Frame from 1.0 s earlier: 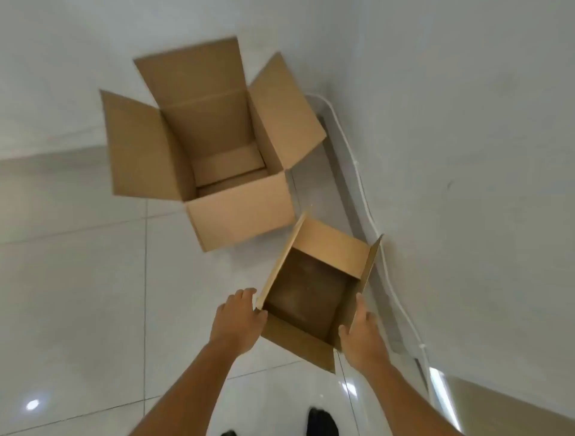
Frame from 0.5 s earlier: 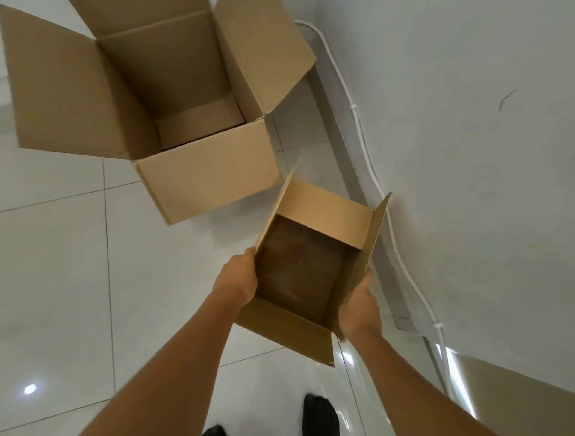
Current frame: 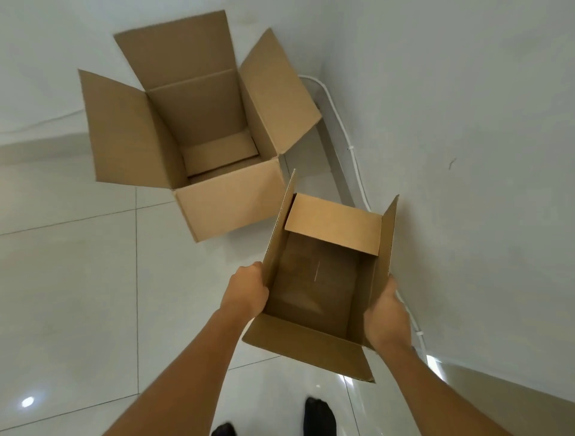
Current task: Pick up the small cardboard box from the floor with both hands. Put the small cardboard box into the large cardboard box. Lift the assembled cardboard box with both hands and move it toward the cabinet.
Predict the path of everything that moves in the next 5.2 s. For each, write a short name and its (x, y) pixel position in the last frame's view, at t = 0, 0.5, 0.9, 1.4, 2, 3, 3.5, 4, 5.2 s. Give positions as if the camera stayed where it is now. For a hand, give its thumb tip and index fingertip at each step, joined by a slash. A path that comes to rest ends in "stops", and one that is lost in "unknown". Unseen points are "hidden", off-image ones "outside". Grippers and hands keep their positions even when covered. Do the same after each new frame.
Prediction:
small cardboard box: (322, 277) (328, 210) (213, 67) (177, 71) (174, 76) (202, 130) (205, 133) (199, 136) outside
large cardboard box: (208, 130) (208, 130) (208, 130) (208, 130) (208, 130) (208, 130) (208, 130) (201, 128) outside
left hand: (254, 279)/(262, 274) (220, 214)/(225, 223) (97, 86)/(89, 92) (106, 83)/(108, 90) (118, 83)/(117, 87) (172, 154)/(172, 144) (191, 188)/(193, 178) (167, 194)/(176, 197) outside
right hand: (375, 308)/(390, 278) (432, 228)/(444, 170) (318, 67)/(319, 9) (245, 59)/(244, 26) (229, 64)/(227, 40) (253, 136)/(239, 116) (256, 171)/(250, 160) (244, 169)/(240, 168) (37, 236)/(30, 233)

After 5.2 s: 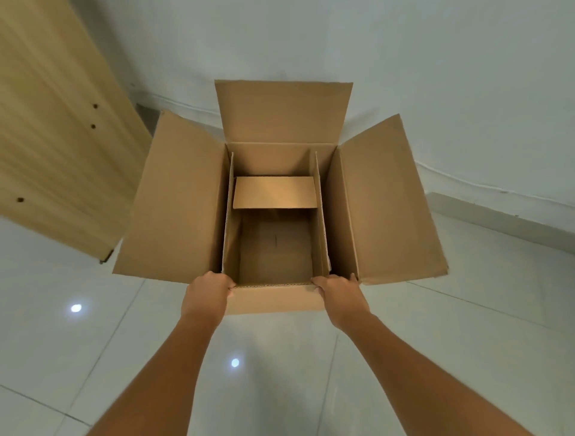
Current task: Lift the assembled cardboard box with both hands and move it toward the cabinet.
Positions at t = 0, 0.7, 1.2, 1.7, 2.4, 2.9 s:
small cardboard box: (276, 227) (211, 181) (195, 167) (161, 154) (159, 138) (157, 139)
large cardboard box: (283, 216) (205, 164) (182, 147) (143, 132) (142, 116) (139, 117)
left hand: (223, 286)/(232, 280) (151, 224)/(161, 223) (132, 204)/(141, 207) (97, 186)/(105, 188) (93, 166)/(97, 170) (94, 168)/(93, 170)
right hand: (330, 293)/(316, 280) (246, 244)/(238, 234) (222, 227)/(216, 218) (179, 216)/(175, 206) (173, 198)/(170, 188) (168, 200)/(169, 186)

